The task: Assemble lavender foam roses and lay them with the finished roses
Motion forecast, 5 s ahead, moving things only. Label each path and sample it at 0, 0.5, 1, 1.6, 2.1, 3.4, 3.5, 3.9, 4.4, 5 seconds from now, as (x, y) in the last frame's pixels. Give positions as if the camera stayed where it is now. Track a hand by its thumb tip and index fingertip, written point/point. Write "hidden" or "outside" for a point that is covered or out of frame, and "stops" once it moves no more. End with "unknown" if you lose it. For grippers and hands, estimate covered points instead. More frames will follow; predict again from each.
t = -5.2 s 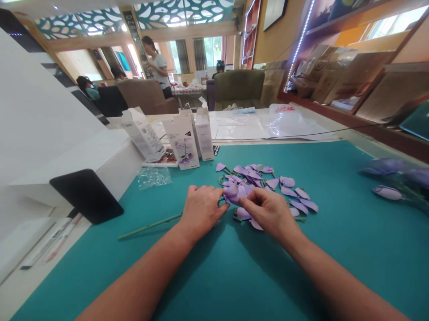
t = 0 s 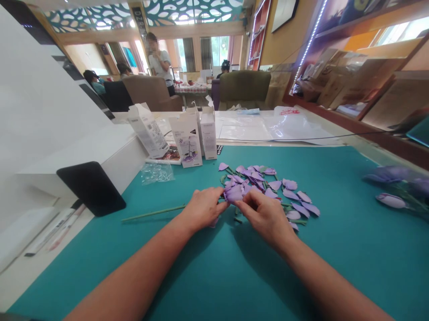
lavender rose with bud on green stem: (233, 193) (234, 191) (244, 203) (244, 200) (244, 195) (239, 189) (238, 188) (238, 186) (238, 190) (242, 188)
lavender petal: hidden hidden hidden hidden hidden hidden hidden (258, 201) (253, 202) (251, 191)
left hand: (227, 202)/(223, 203) (227, 205)/(223, 201) (236, 218)/(233, 213) (240, 204)/(237, 202) (220, 235)/(236, 192) (219, 205)/(227, 191) (219, 204)/(226, 190) (217, 186)/(228, 188) (229, 200)/(231, 200) (242, 189)/(235, 201)
right hand: (239, 202)/(247, 210) (246, 200)/(245, 182) (242, 222)/(239, 186) (242, 210)/(241, 190) (244, 203)/(244, 194) (253, 201)/(252, 198) (254, 200)/(254, 199) (256, 193)/(250, 183) (253, 198)/(246, 184) (256, 192)/(261, 196)

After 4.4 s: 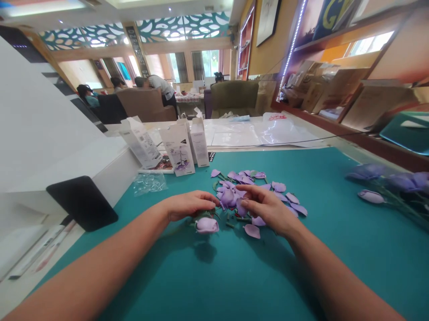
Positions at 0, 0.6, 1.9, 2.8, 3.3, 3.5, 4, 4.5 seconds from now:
lavender rose with bud on green stem: (227, 196) (230, 194) (235, 192) (235, 193) (234, 191) (229, 188) (222, 185) (223, 183)
lavender petal: (241, 207) (238, 196) (244, 194) (243, 195) hidden hidden hidden hidden
left hand: (219, 207)/(222, 206) (230, 195)/(225, 207) (235, 195)/(227, 205) (235, 196)/(229, 207) (232, 193)/(223, 200) (226, 192)/(218, 196) (219, 189)/(213, 195) (220, 187)/(216, 191)
right hand: (240, 203)/(234, 190) (243, 197)/(249, 201) (248, 196)/(255, 205) (246, 199)/(254, 206) (260, 186)/(262, 195) (271, 196)/(265, 198) (238, 200)/(234, 197) (248, 190)/(243, 187)

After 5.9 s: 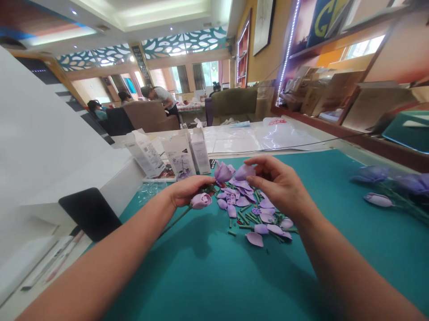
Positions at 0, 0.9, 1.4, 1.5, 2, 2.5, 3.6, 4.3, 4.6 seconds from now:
lavender rose with bud on green stem: (223, 173) (224, 171) (225, 171) (225, 171) (226, 174) (222, 177) (231, 203) stops
lavender petal: (245, 171) (231, 175) (231, 174) (232, 175) (232, 176) hidden hidden hidden hidden
left hand: (219, 181)/(221, 186) (218, 179)/(222, 183) (219, 179)/(221, 184) (219, 179)/(222, 184) (220, 181)/(223, 187) (217, 187)/(217, 194) (212, 208)/(214, 211) (214, 217)/(217, 218) (213, 215)/(217, 214)
right hand: (246, 178)/(245, 166) (238, 180)/(239, 186) (238, 180)/(239, 186) (238, 181)/(239, 187) (238, 182)/(238, 188) (236, 180)/(236, 174) (230, 209)/(238, 202) (228, 211)/(234, 206) (230, 207)/(235, 202)

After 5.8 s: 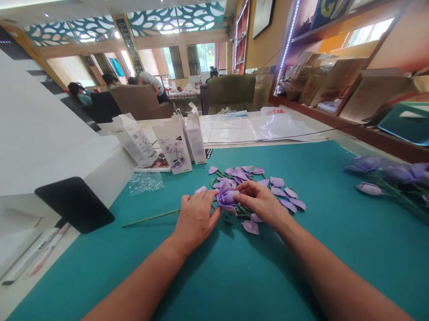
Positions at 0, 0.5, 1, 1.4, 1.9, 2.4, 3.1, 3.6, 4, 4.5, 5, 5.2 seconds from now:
left hand: (219, 206)/(219, 194) (218, 205)/(219, 194) (218, 206)/(219, 195) (218, 205)/(218, 196) (218, 205)/(218, 195) (214, 205)/(216, 193) (212, 203)/(214, 201) (211, 201)/(213, 200) (211, 200)/(212, 200) (210, 200)/(214, 191) (211, 201)/(212, 195) (211, 201)/(213, 195)
right hand: (233, 195)/(235, 193) (234, 196)/(237, 193) (234, 196)/(236, 193) (233, 195)/(235, 193) (231, 196)/(234, 193) (231, 196)/(232, 193) (235, 193)/(234, 192) (240, 194)/(232, 188) (240, 194)/(234, 189) (248, 186)/(243, 183) (269, 188)/(264, 187) (265, 191)/(260, 186)

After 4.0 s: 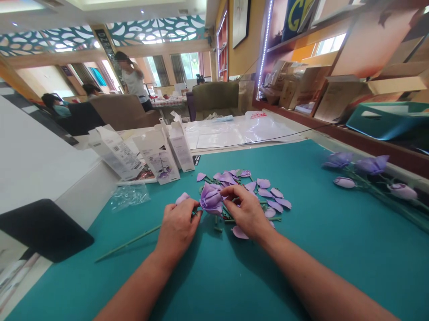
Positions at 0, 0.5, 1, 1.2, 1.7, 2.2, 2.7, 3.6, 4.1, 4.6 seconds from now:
lavender rose with bud on green stem: (211, 198) (211, 197) (212, 198) (211, 198) (213, 199) (215, 200) (222, 206) (227, 217) (229, 224) (230, 225)
lavender petal: hidden hidden (252, 195) (250, 195) (248, 193) (244, 183) (229, 194) (229, 206) (227, 212) (227, 214)
left hand: (198, 210)/(200, 210) (198, 210)/(202, 200) (199, 210)/(200, 204) (199, 211)/(201, 204) (199, 211)/(202, 203) (205, 213)/(205, 202) (213, 215)/(211, 209) (215, 224)/(212, 222) (218, 227)/(213, 226) (218, 228)/(213, 227)
right hand: (226, 201)/(220, 196) (234, 192)/(230, 189) (256, 191)/(252, 190) (253, 194)/(248, 190) (251, 189)/(250, 190) (238, 189)/(242, 185) (232, 188)/(232, 192) (236, 199)/(229, 204) (236, 204)/(229, 213) (235, 207)/(229, 215)

